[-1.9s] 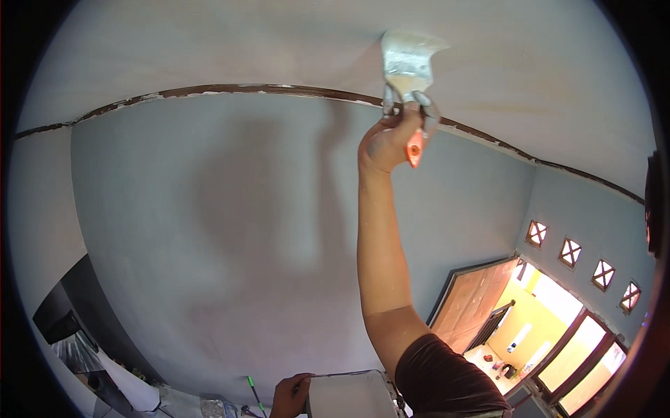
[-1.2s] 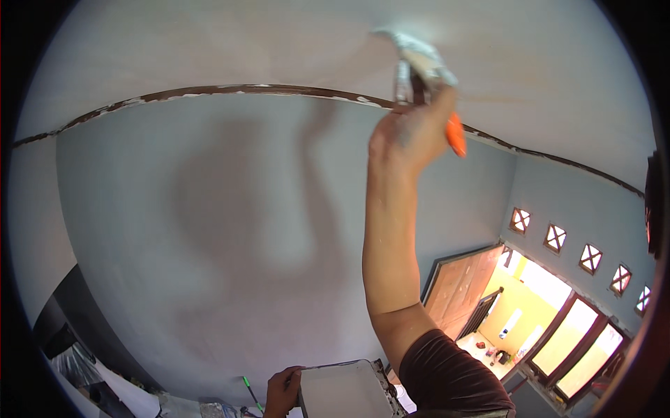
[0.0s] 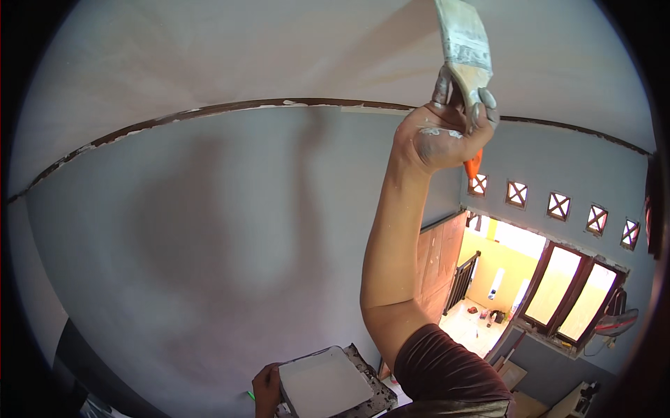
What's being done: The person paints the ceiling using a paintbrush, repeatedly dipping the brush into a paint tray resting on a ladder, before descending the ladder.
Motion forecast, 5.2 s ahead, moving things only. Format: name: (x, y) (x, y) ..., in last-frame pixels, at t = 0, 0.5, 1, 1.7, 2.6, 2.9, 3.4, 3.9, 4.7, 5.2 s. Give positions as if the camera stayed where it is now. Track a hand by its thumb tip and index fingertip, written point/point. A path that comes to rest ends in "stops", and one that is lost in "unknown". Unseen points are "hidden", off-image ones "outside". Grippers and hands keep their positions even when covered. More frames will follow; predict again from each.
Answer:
paintbrush with orange handle: (468, 75) (366, 102) (502, 95) (409, 88) (390, 103) (432, 95) (408, 97) (364, 240) (321, 373) (326, 372)
right hand: (478, 101)/(479, 88) (379, 104)/(377, 100) (510, 118)/(506, 101) (418, 86)/(415, 83) (402, 106)/(402, 102) (443, 94)/(438, 89) (421, 105)/(417, 98) (382, 235)/(374, 215) (320, 373)/(322, 370) (325, 372)/(323, 369)

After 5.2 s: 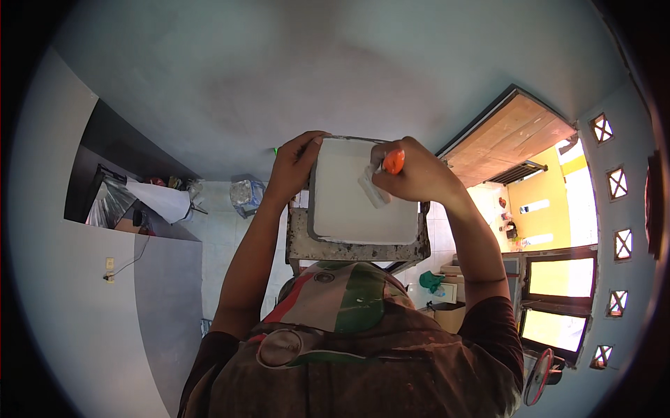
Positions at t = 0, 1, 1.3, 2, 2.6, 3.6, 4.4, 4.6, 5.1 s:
paintbrush with orange handle: (381, 177) (464, 191) (440, 191) (430, 240) (465, 203) hidden hidden hidden hidden
right hand: (379, 177)/(379, 171) (474, 183)/(471, 172) (447, 185)/(443, 177) (447, 255)/(423, 238) (488, 214)/(483, 195) unknown

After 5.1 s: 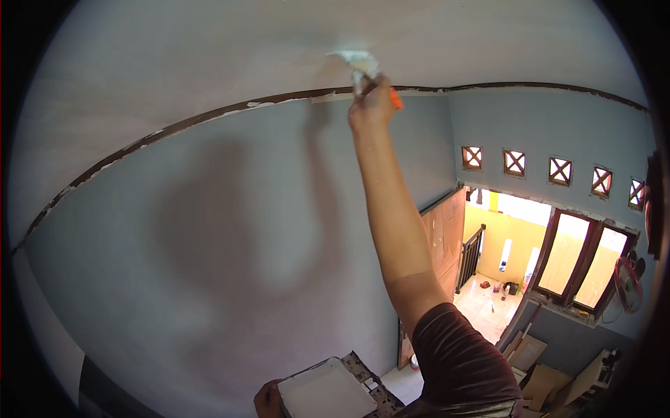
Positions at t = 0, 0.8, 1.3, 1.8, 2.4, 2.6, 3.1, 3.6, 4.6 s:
paintbrush with orange handle: (370, 75) (354, 93) (429, 71) (367, 80) (352, 87) (348, 86) (344, 80) (389, 67) (443, 75)
right hand: (382, 76)/(374, 74) (367, 96)/(362, 95) (442, 84)/(434, 74) (385, 86)/(377, 81) (359, 85)/(358, 88) (354, 85)/(351, 87) (347, 73)/(346, 75) (395, 72)/(391, 68) (441, 92)/(431, 79)

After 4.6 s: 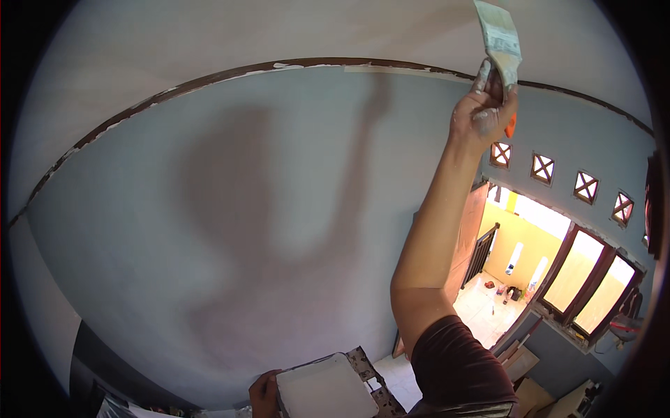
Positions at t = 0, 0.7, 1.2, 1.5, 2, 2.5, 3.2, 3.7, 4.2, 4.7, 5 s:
paintbrush with orange handle: (505, 63) (366, 66) (407, 46) (368, 48) (355, 46) (465, 13) (346, 26) (404, 1) (287, 71) (434, 19) (480, 228)
right hand: (501, 80)/(491, 64) (379, 69)/(375, 69) (423, 61)/(410, 51) (383, 63)/(374, 54) (361, 46)/(358, 43) (488, 46)/(461, 16) (362, 27)/(356, 29) (429, 32)/(409, 8) (297, 67)/(292, 67) (467, 51)/(445, 22) (512, 281)/(503, 247)

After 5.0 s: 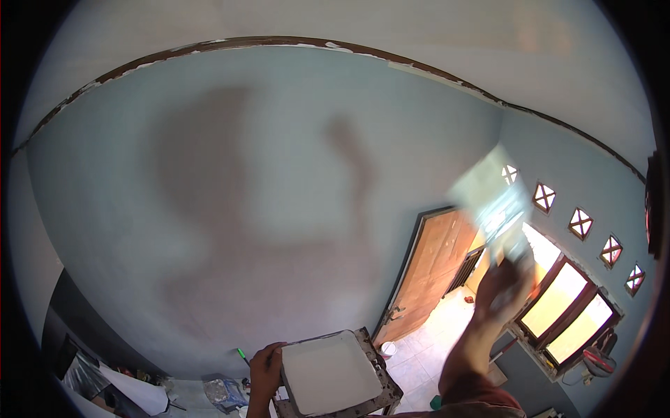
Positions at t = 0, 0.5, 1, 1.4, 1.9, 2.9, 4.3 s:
paintbrush with orange handle: (505, 225) (427, 344) (381, 353) (341, 357) (346, 360) (365, 383) (398, 349)
right hand: (524, 272)/(520, 243) (449, 351)/(441, 343) (380, 356)/(383, 346) (341, 366)/(340, 355) (345, 369)/(343, 358) (369, 391)/(365, 377) (398, 341)/(407, 339)

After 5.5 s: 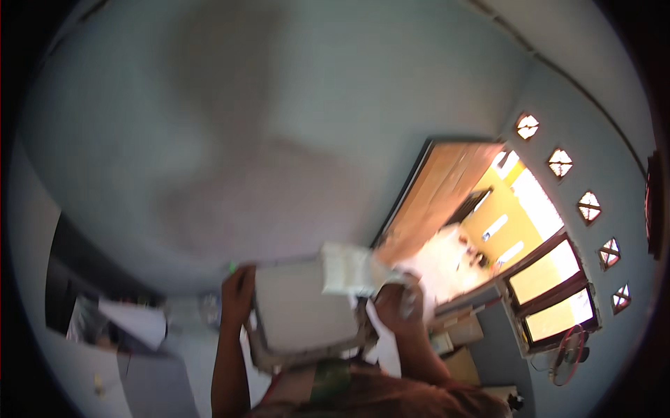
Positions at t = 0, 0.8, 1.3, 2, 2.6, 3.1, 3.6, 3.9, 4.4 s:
paintbrush with orange handle: (368, 275) outside outside outside outside outside outside outside outside
left hand: (252, 272)/(254, 269) (250, 274)/(253, 269) (251, 277)/(249, 271) (252, 277)/(250, 272) (257, 282)/(251, 272) (251, 271)/(253, 270) (257, 288)/(252, 275) (253, 279)/(252, 268) (254, 275)/(257, 271)
right hand: (411, 276)/(398, 271) outside outside outside outside outside outside outside outside

